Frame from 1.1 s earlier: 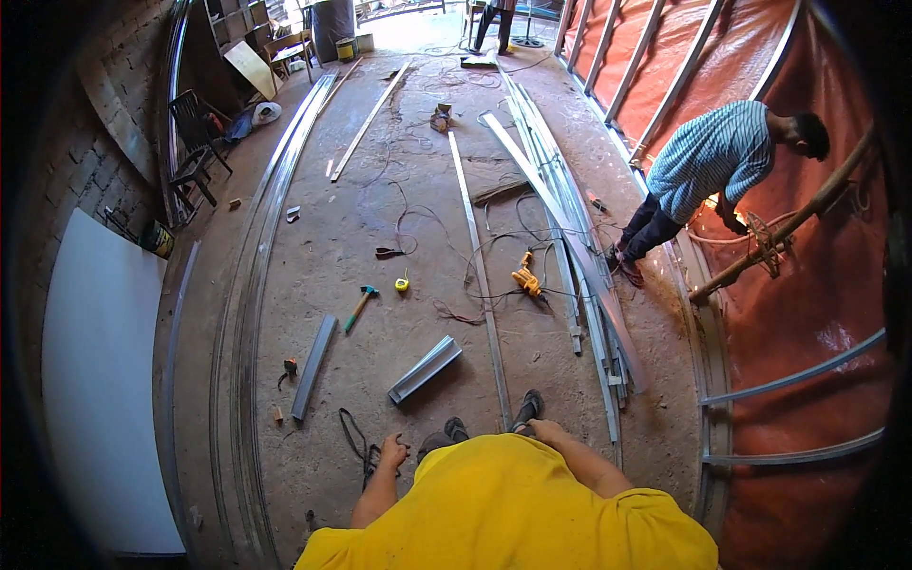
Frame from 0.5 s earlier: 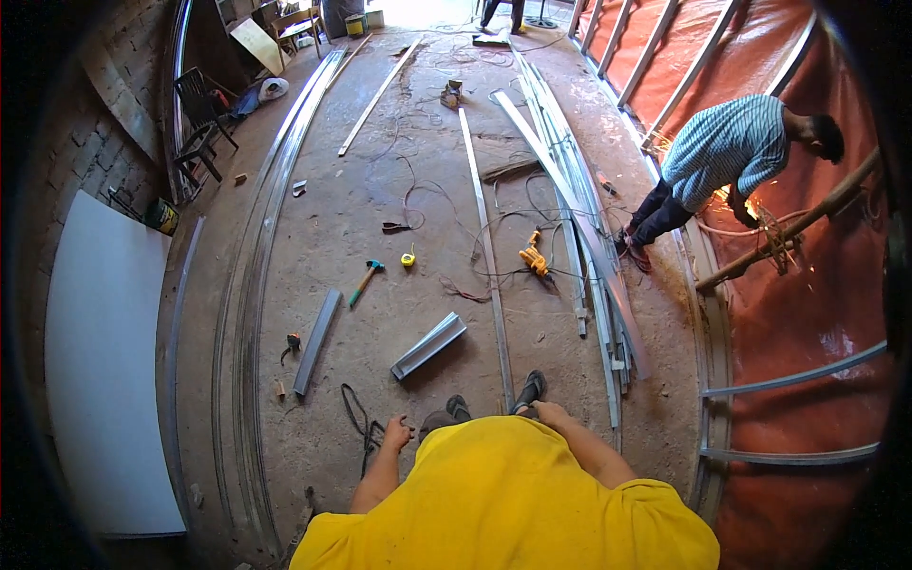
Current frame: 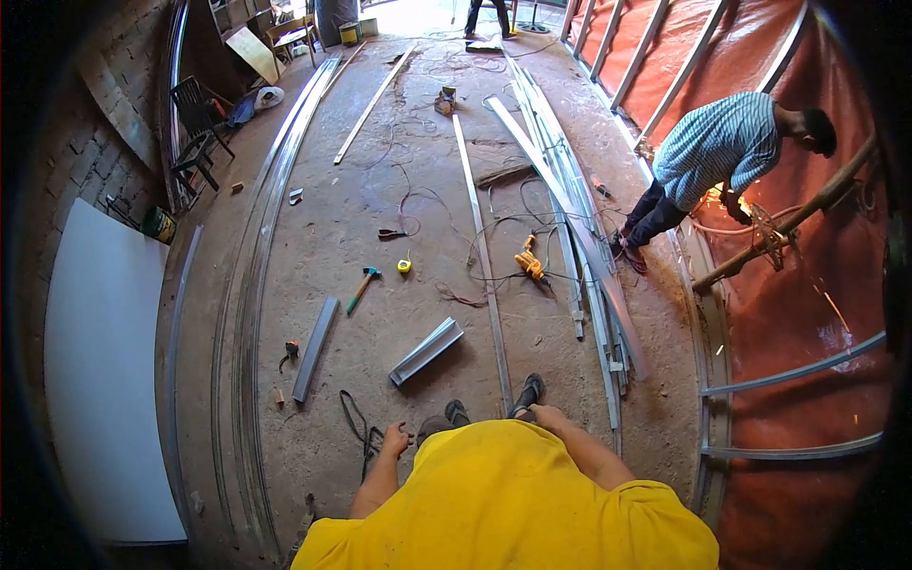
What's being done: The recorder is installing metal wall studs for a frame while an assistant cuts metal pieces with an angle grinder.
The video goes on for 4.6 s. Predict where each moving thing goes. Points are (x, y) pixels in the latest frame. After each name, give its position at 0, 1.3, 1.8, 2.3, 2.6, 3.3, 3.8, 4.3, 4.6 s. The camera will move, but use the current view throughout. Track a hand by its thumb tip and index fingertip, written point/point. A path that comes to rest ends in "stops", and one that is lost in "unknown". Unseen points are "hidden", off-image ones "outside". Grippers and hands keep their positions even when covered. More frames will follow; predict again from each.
right hand: (532, 424)/(532, 409) outside outside (499, 475)/(498, 469) (487, 359)/(490, 355) (547, 427)/(550, 417) (528, 416)/(529, 402) (533, 421)/(533, 409) (531, 420)/(531, 410)

